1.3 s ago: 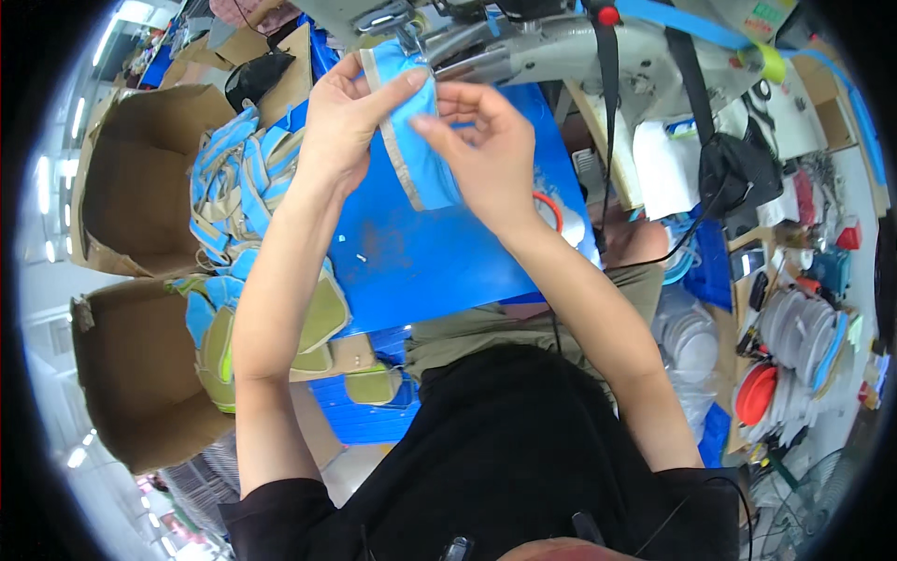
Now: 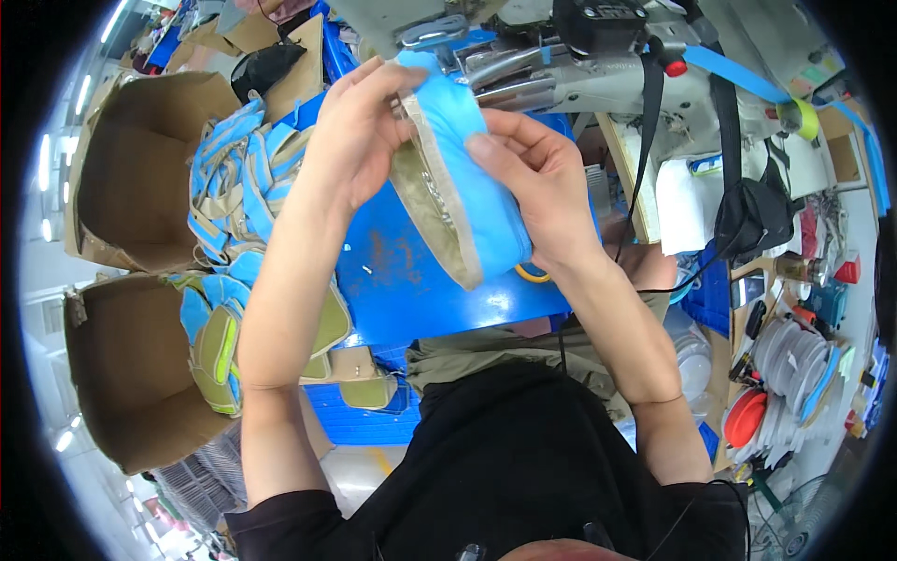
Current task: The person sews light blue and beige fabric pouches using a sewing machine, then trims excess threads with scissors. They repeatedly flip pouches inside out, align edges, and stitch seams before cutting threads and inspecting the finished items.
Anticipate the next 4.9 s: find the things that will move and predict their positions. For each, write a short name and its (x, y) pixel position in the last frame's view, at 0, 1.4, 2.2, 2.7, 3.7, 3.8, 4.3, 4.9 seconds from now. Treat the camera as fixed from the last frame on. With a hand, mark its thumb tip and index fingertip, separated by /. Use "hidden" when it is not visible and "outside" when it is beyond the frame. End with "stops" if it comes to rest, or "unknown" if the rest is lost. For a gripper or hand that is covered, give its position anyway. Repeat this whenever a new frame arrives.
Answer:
light blue and beige zippered pouch: (451, 175) (465, 161) (454, 175) (439, 158) (442, 91) (439, 92) (409, 164) (427, 255)
scissors with red and yellow handles: (530, 266) (530, 266) (530, 266) (530, 266) (530, 266) (530, 266) (530, 266) (552, 251)
left hand: (415, 72)/(423, 63) (479, 168)/(442, 115) (416, 66)/(425, 58) (412, 51)/(424, 43) (435, 74)/(446, 75) (441, 77)/(450, 82) (364, 192)/(375, 189) (354, 231)/(376, 221)
right hand: (474, 142)/(464, 123) (543, 121)/(537, 120) (481, 151)/(461, 134) (486, 135)/(464, 122) unknown

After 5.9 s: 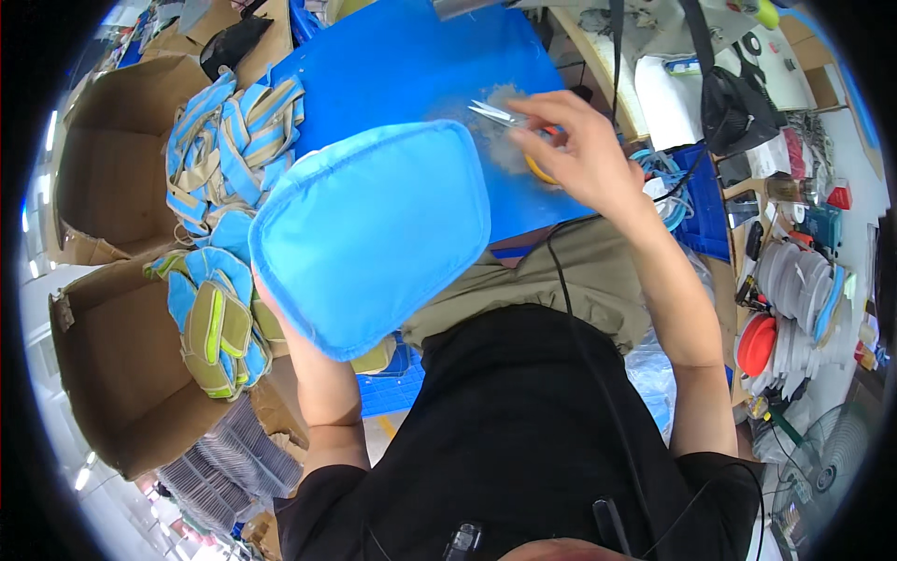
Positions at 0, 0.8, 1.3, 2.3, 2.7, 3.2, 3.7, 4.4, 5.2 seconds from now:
light blue and beige zippered pouch: (370, 231) (356, 71) (297, 66) (328, 15) outside outside outside outside outside
left hand: (257, 221)/(294, 169) (331, 91)/(322, 67) (343, 149)/(318, 129) (250, 84)/(288, 44) (240, 25)/outside (257, 30)/outside (275, 28)/outside (277, 21)/outside (282, 27)/outside
right hand: (515, 147)/(512, 119) outside outside (430, 18)/(426, 20) outside outside outside/(435, 8) (433, 1)/(436, 13) outside/(427, 7)

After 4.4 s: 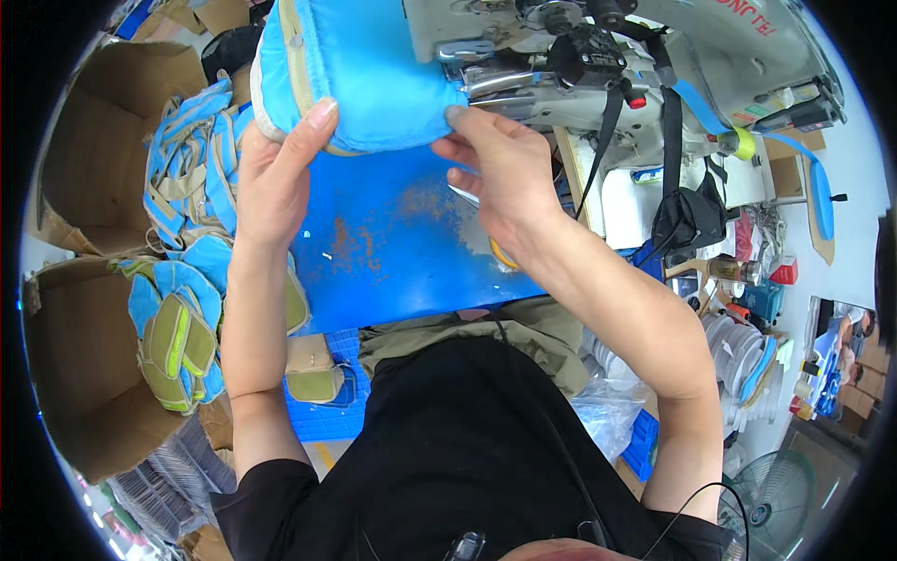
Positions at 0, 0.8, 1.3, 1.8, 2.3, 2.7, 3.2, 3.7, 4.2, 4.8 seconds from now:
light blue and beige zippered pouch: (357, 77) (352, 72) (338, 88) (335, 107) (352, 137) (320, 214) (362, 222) (360, 225) (381, 260) (414, 299)
scissors with red and yellow handles: (496, 236) (496, 236) (496, 236) (496, 236) (496, 236) (496, 236) (496, 241) (455, 234) (483, 221) (483, 221)
left hand: (316, 112)/(334, 74) (317, 117)/(330, 79) (349, 152)/(350, 108) (393, 184)/(385, 143) (409, 196)/(399, 173) (348, 276)/(333, 255) (298, 255)/(317, 231) (296, 252)/(315, 233) (301, 265)/(310, 254) (380, 315)/(360, 301)
right hand: (453, 115)/(450, 123) (449, 102)/(445, 115) (449, 104)/(446, 113) (639, 135)/(629, 117) unknown

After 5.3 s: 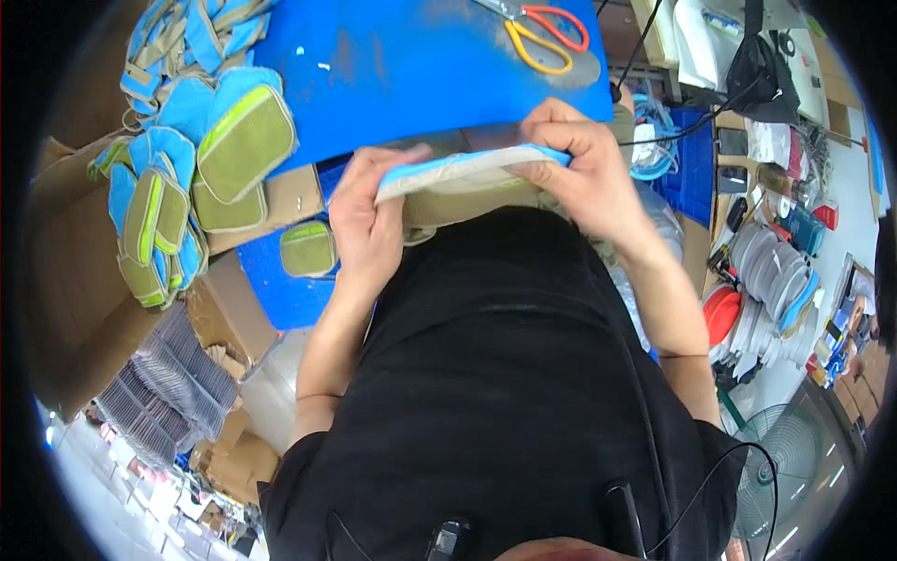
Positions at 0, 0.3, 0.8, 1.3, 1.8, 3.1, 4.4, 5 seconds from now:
light blue and beige zippered pouch: (469, 180) (471, 206) (480, 108) (500, 129) (499, 120) (552, 129) (534, 112) (539, 114)
left hand: (405, 184)/(421, 155) (382, 238)/(427, 218) (391, 86)/(415, 106) (444, 88)/(480, 103) (410, 87)/(450, 87) (498, 107)/(516, 79) (519, 72)/(532, 90) (525, 45)/(535, 73)
right hand: (514, 169)/(524, 158) (514, 153)/(514, 167) (527, 100)/(565, 109) (570, 86)/(588, 112) (568, 80)/(565, 102) (592, 83)/(604, 107) (592, 64)/(570, 78) (589, 36)/(554, 52)

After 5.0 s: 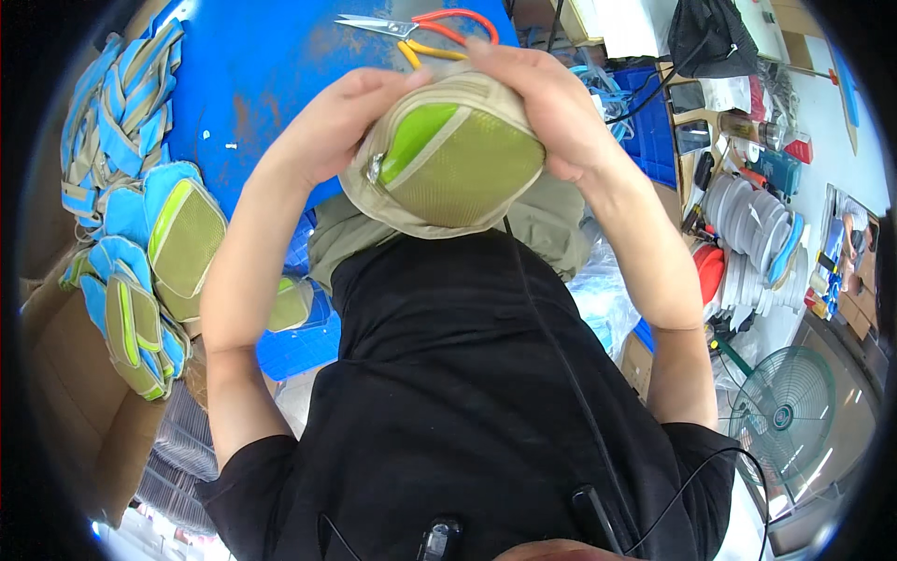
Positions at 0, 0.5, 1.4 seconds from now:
left hand: (412, 77)/(435, 102) (378, 131)/(381, 123) (352, 137)/(395, 123)
right hand: (483, 45)/(449, 74) (502, 91)/(492, 118) (529, 69)/(509, 74)

